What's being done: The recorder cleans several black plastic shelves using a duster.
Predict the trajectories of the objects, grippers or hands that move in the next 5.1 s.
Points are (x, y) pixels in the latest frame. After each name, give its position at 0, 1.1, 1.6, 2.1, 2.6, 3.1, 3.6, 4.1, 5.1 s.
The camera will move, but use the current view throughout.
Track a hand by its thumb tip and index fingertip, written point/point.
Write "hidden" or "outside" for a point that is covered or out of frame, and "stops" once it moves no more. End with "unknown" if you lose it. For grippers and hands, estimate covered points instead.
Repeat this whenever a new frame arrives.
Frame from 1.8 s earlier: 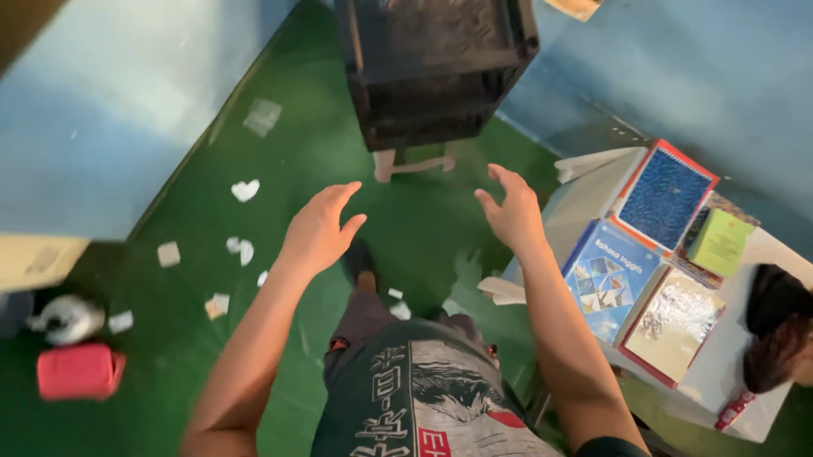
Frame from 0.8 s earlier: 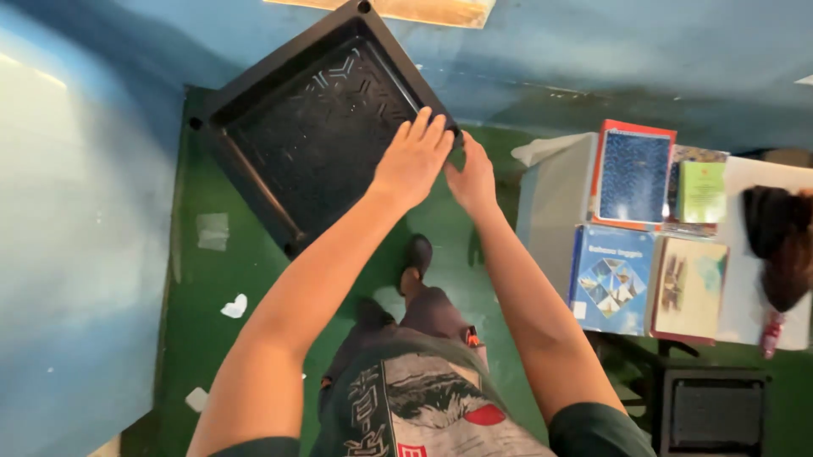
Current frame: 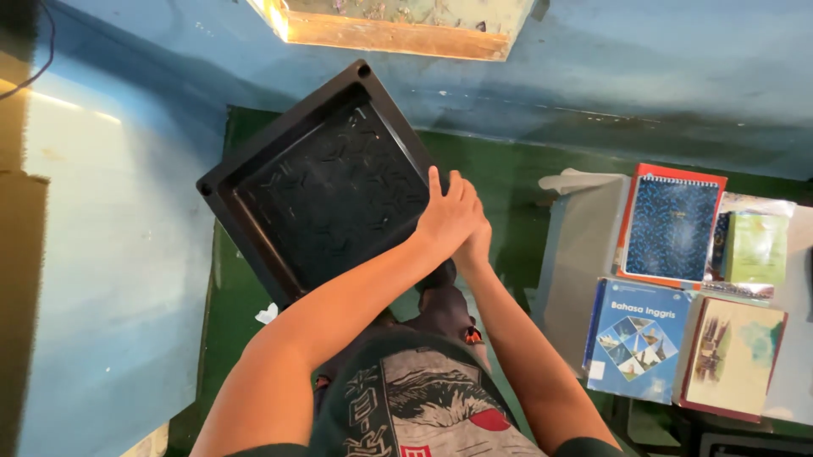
black plastic shelf tray: (328, 193) (377, 183) (367, 167) (396, 184) (394, 192) (332, 182) (339, 190) (329, 183) (345, 213)
left hand: (463, 217)/(468, 195) (330, 313)/(339, 306) (352, 297)/(361, 287) (367, 322)/(382, 315) (323, 321)/(344, 318) (200, 190)/(191, 153) (228, 192)/(237, 179) (222, 169)/(243, 156) (374, 83)/(388, 74)
right hand: (443, 215)/(450, 198) (316, 304)/(332, 290) (310, 292)/(327, 281) (341, 303)/(362, 291) (333, 313)/(357, 307) (173, 219)/(180, 188) (216, 189)/(223, 173) (182, 179)/(189, 149) (376, 75)/(381, 68)

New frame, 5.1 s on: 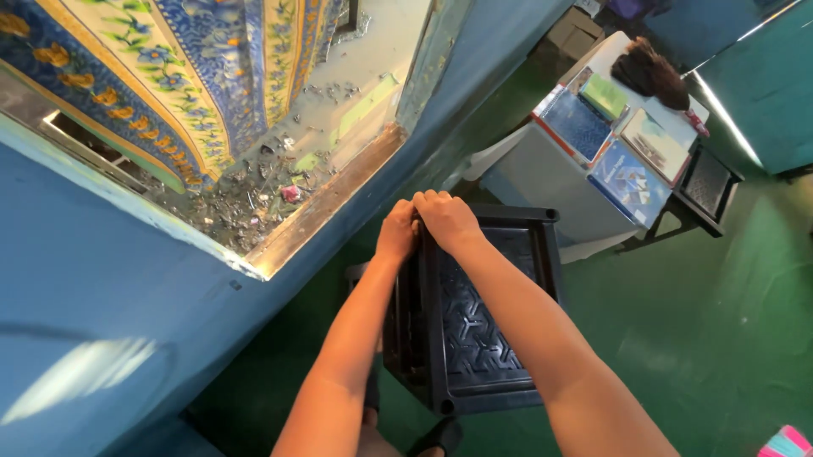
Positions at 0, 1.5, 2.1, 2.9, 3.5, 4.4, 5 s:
black plastic shelf tray: (493, 311) (497, 299) (572, 281) outside (776, 434) outside (803, 283)
left hand: (416, 221)/(422, 206) (444, 255)/(434, 246) (518, 215)/(499, 208) outside/(701, 429) (704, 419)/(690, 401) (748, 315)/(727, 304) (741, 293)/(721, 283)
right hand: (427, 211)/(425, 205) (554, 253)/(548, 249) (659, 328)/(642, 306) outside outside outside outside/(803, 345)

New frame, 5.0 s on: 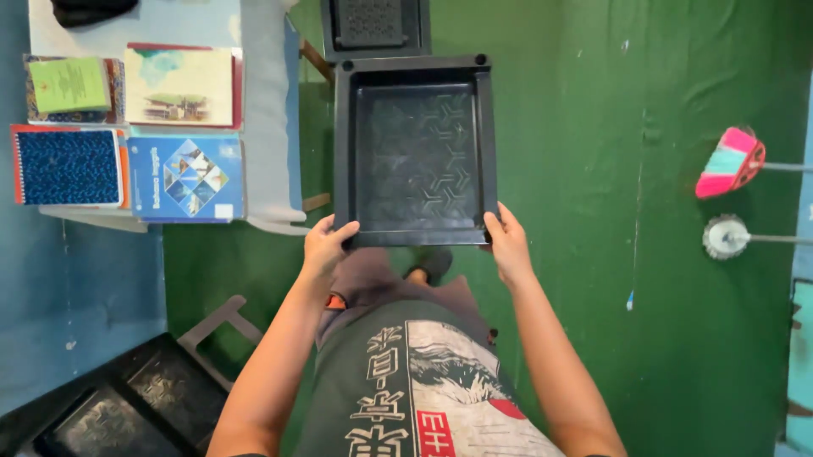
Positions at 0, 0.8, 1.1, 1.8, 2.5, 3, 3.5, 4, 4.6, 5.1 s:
black plastic shelf tray: (414, 152) outside outside outside stops
left hand: (356, 224)/(348, 212) (342, 47)/(329, 40) (341, 50)/(328, 46) (330, 63)/(305, 53) (256, 151)/(167, 140) (348, 419)/outside outside outside outside outside
right hand: (488, 218)/(486, 206) (495, 120)/(500, 118) (475, 101)/(481, 99) (444, 31)/(444, 23) outside (226, 231)/(179, 228) (328, 388)/(301, 391) (302, 429)/(279, 430) (230, 446)/(212, 441) (229, 456)/(196, 453)

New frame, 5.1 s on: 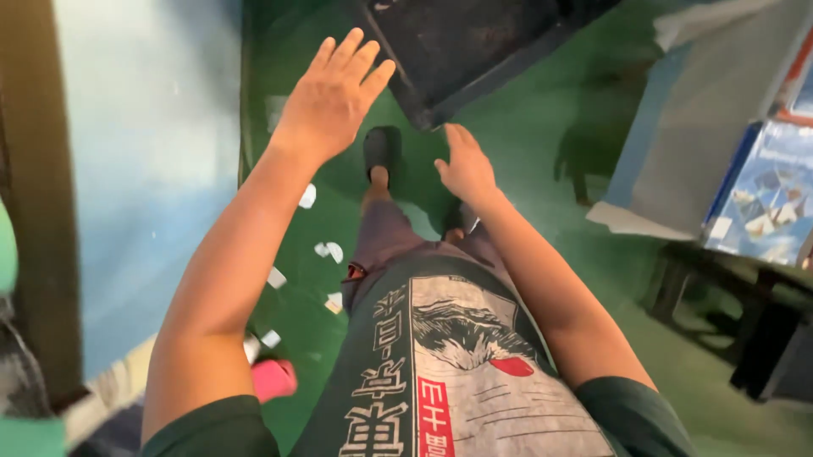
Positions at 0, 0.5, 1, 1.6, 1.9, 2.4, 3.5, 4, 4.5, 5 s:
black perforated side panel: (391, 70) (378, 54) (373, 42) (389, 56) (384, 75) (393, 74) (465, 331) outside (604, 446) (732, 442)
left hand: (368, 106)/(390, 62) (395, 81)/(400, 82) (385, 74)/(388, 75) (298, 8)/outside (336, 5)/outside (338, 7)/outside (458, 204)/(492, 212) (464, 410)/(501, 399) (574, 394)/(609, 381) (712, 353)/(717, 343)
right hand: (438, 165)/(450, 126) (429, 140)/(442, 112) (402, 130)/(435, 105) (418, 132)/(435, 125) (412, 141)/(434, 137) (421, 140)/(435, 135) (419, 394)/(446, 383) outside (501, 433)/(512, 420) (629, 452)/(627, 439)

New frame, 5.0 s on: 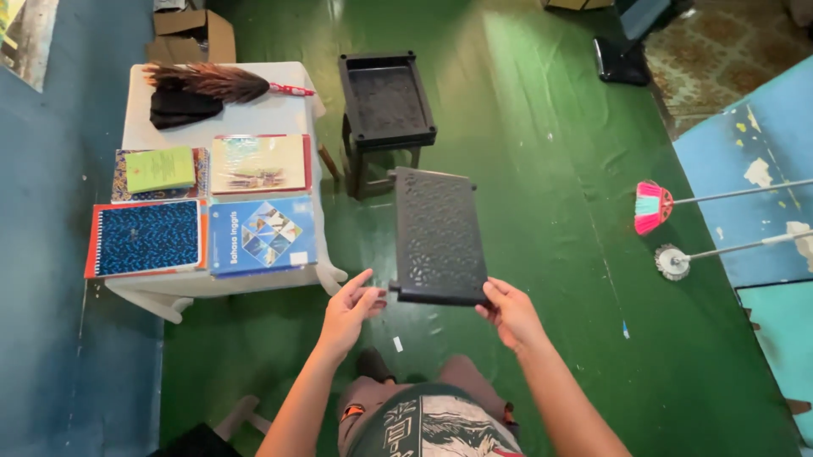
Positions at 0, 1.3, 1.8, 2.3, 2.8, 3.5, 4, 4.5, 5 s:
black perforated side panel: (438, 237) (385, 101) (388, 97) stops
left hand: (372, 291)/(369, 271) (374, 202)/(366, 202) (380, 212)/(371, 210) (349, 274)/(336, 268) outside outside outside outside outside
right hand: (488, 284)/(482, 277) (415, 128)/(412, 129) (414, 155)/(413, 140) (369, 186)/(360, 176) (186, 272)/(135, 262) (144, 392)/(94, 403) (151, 432)/(114, 431) outside/(155, 448) (161, 443)/(170, 437)

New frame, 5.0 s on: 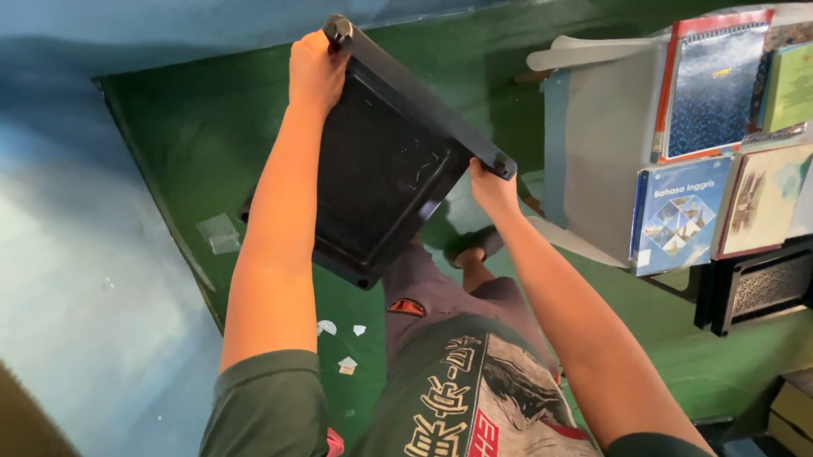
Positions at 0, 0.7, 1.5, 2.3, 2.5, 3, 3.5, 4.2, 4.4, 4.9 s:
black perforated side panel: (419, 99) (419, 90) (439, 105) outside outside outside (797, 387) (791, 286) (790, 283) outside
left hand: (349, 47)/(341, 38) (332, 41)/(340, 31) (341, 39)/(357, 29) outside/(745, 448) outside/(722, 450) (719, 440)/(723, 421) (769, 365)/(762, 348) (731, 344)/(721, 328) (759, 355)/(751, 339) (741, 371)/(728, 354)
right hand: (474, 157)/(476, 160) (473, 159)/(470, 161) (497, 194)/(505, 168) outside outside outside (723, 402)/(703, 382) (742, 313)/(744, 303) (740, 313)/(740, 302) outside

